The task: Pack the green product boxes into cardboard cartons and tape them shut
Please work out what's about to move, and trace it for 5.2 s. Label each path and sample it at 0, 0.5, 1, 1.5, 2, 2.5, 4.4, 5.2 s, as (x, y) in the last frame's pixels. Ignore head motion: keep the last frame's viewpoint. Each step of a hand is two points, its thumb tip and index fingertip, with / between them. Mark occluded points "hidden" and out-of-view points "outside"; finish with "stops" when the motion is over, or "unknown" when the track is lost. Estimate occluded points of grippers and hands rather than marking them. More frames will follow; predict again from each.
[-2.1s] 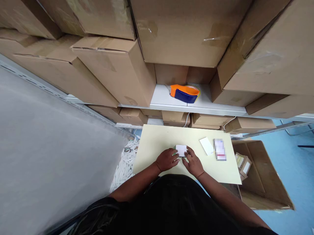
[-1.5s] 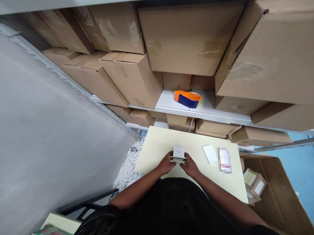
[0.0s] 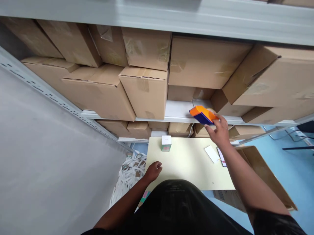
orange and blue tape dispenser: (203, 116) (205, 160) (206, 163) (207, 164) stops
left hand: (160, 167)/(161, 166) (161, 172)/(163, 171) (170, 184)/(170, 182) (178, 215)/(176, 208) outside outside unknown
right hand: (206, 125)/(209, 121) (206, 167)/(208, 166) (211, 171)/(210, 164) (200, 162)/(197, 157) (177, 209)/(173, 196) outside outside outside

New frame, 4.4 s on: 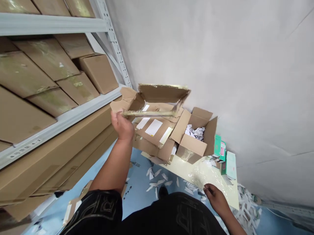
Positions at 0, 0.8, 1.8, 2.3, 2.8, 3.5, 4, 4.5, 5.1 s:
right hand: (204, 189)/(204, 190) outside unknown

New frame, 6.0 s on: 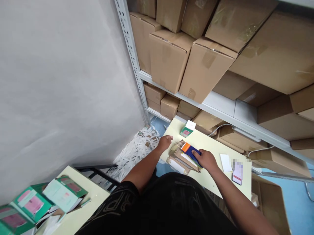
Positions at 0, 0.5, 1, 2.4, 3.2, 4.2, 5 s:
orange and blue tape dispenser: (191, 153) (188, 154) (188, 155) (212, 179) (216, 170) stops
small brown carton with white labels: (182, 160) (183, 161) (185, 163) (192, 159) (192, 161) stops
left hand: (171, 137)/(173, 140) (173, 147)/(170, 143) (180, 162)/(186, 143) (181, 162)/(187, 146) (180, 157)/(183, 148) (179, 157)/(182, 148) (179, 158)/(179, 152)
right hand: (193, 151)/(197, 157) (190, 151)/(193, 156) (190, 153)/(193, 155) (212, 166)/(213, 175) (211, 166)/(202, 167) (211, 166)/(203, 164) (200, 166)/(200, 166)

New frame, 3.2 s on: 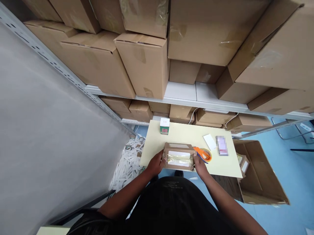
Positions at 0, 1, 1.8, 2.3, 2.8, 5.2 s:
green and white product box: (164, 126) (164, 126) (164, 126) (164, 126) (165, 127) (178, 153)
left hand: (165, 158)/(167, 148) (166, 158)/(167, 148) (166, 160)/(165, 153) (161, 136)/(156, 134) (165, 123)/(160, 118) (168, 150)/(165, 149)
right hand: (196, 154)/(191, 157) (198, 153)/(191, 154) (189, 157)/(190, 157) (193, 157)/(193, 162) (193, 156)/(193, 161) (193, 161)/(191, 154)

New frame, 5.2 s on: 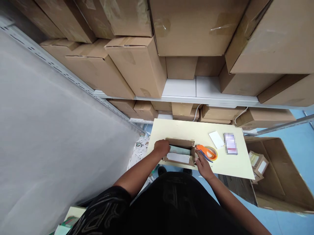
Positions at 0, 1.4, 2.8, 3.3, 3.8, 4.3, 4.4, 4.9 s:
orange and blue tape dispenser: (207, 153) (207, 153) (207, 150) (198, 151) (201, 150) (201, 150) (202, 150) (185, 150)
left hand: (170, 148)/(167, 146) (165, 155)/(163, 145) (167, 162)/(169, 161) (169, 161)/(166, 153) (169, 155)/(168, 152) (167, 159)/(168, 154) (170, 161)/(171, 156) (171, 152)/(170, 149)
right hand: (194, 159)/(193, 152) (191, 152)/(190, 146) (206, 154)/(209, 155) (199, 154)/(201, 155) (202, 153)/(202, 154) (203, 152)/(203, 154) (204, 151)/(204, 153) (188, 148)/(192, 152)

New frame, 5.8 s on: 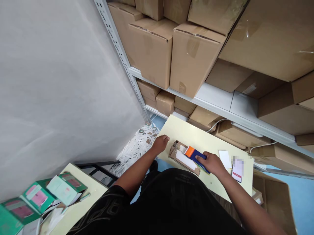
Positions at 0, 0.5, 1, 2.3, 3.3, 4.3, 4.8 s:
orange and blue tape dispenser: (197, 158) (190, 157) (189, 157) (209, 165) (206, 162) (209, 172) (186, 174)
small brown carton with white labels: (184, 159) (183, 158) (186, 159) (186, 156) (185, 146) (181, 144) (175, 142)
left hand: (170, 139)/(170, 143) (171, 143)/(172, 143) (182, 145)/(184, 139) (176, 143)/(174, 137) (166, 149)/(170, 143) (208, 152)/(205, 152) (197, 147)/(200, 144)
right hand: (195, 156)/(201, 161) (191, 157)/(196, 160) (190, 157)/(195, 158) (210, 167)/(211, 171) (203, 167)/(207, 165) (213, 172)/(208, 178) (193, 169)/(186, 171)

